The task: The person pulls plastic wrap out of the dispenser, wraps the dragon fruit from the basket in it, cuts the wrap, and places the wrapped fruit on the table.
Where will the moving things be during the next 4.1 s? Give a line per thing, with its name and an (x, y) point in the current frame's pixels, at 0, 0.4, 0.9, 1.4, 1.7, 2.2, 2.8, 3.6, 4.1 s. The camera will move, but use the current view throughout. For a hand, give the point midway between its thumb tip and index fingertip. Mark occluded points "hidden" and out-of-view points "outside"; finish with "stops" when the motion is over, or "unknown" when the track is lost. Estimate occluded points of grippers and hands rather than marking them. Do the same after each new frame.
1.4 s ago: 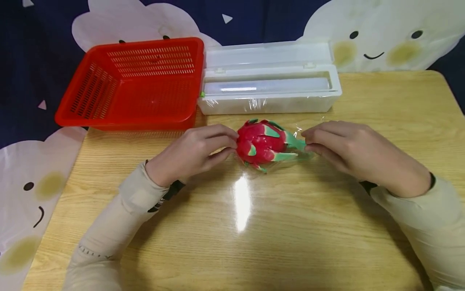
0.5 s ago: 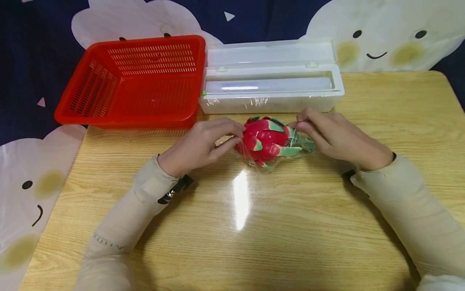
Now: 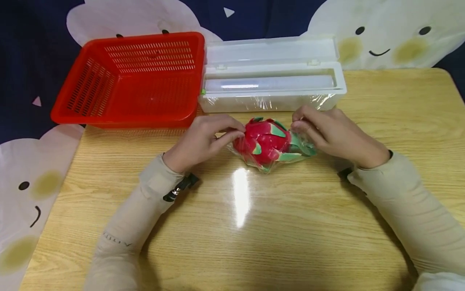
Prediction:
right hand: (295, 127) (289, 131) (289, 133) (289, 133) (291, 127) (299, 130) (287, 152) (287, 146) (289, 144)

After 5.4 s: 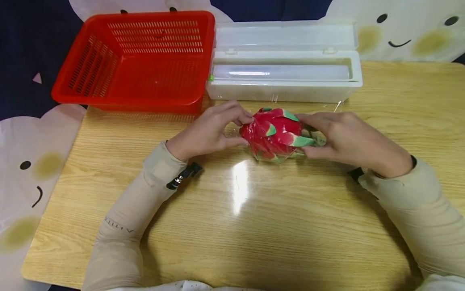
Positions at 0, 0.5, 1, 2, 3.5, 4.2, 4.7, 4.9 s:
pink dragon fruit: (275, 134) (275, 135) (276, 136) (277, 137) (276, 140) (278, 143) (277, 146) (277, 146)
left hand: (251, 134) (250, 135) (251, 137) (250, 137) (251, 140) (250, 144) (248, 150) (249, 151)

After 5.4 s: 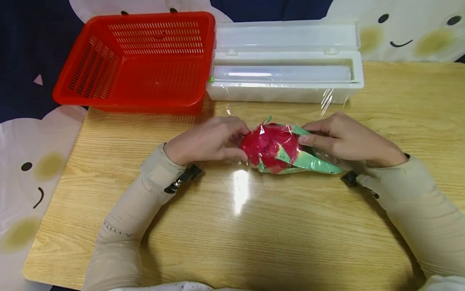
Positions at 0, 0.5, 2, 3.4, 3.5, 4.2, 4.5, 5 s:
left hand: (249, 151) (249, 143) (244, 149) (251, 138) (250, 139) (246, 149) (246, 145) (252, 150)

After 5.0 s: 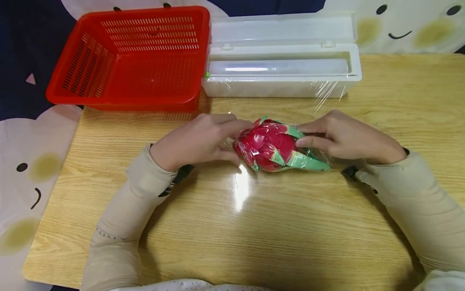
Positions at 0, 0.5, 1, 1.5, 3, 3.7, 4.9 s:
pink dragon fruit: (273, 145) (276, 141) (275, 139) (273, 137) (274, 134) (275, 136) (274, 139)
left hand: (249, 146) (257, 144) (254, 137) (252, 136) (254, 131) (251, 136) (252, 136)
right hand: (293, 141) (298, 139) (303, 118) (312, 121) (299, 135) (299, 139) (298, 143)

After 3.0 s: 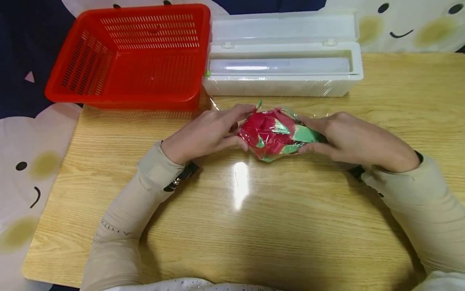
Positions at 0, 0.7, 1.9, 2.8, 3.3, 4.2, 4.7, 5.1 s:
pink dragon fruit: (275, 133) (275, 135) (275, 138) (275, 141) stops
left hand: (255, 130) (252, 135) (253, 135) (244, 135) (249, 130) (249, 130) (248, 129) (252, 135)
right hand: (300, 134) (299, 139) (299, 142) (302, 145) (306, 150) stops

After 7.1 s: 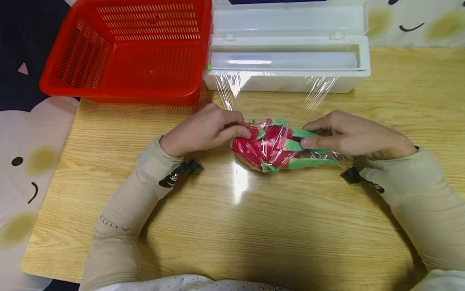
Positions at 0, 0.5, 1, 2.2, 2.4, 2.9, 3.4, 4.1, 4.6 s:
pink dragon fruit: (271, 145) (270, 146) (271, 143) (272, 133) (272, 133) (272, 133) (272, 134) stops
left hand: (246, 137) (246, 136) (248, 134) (246, 126) (247, 124) (246, 124) (246, 125) (250, 120) (252, 120)
right hand: (302, 144) (301, 139) (308, 137) (312, 120) (315, 121) (311, 133) (311, 136) (310, 137) (309, 139)

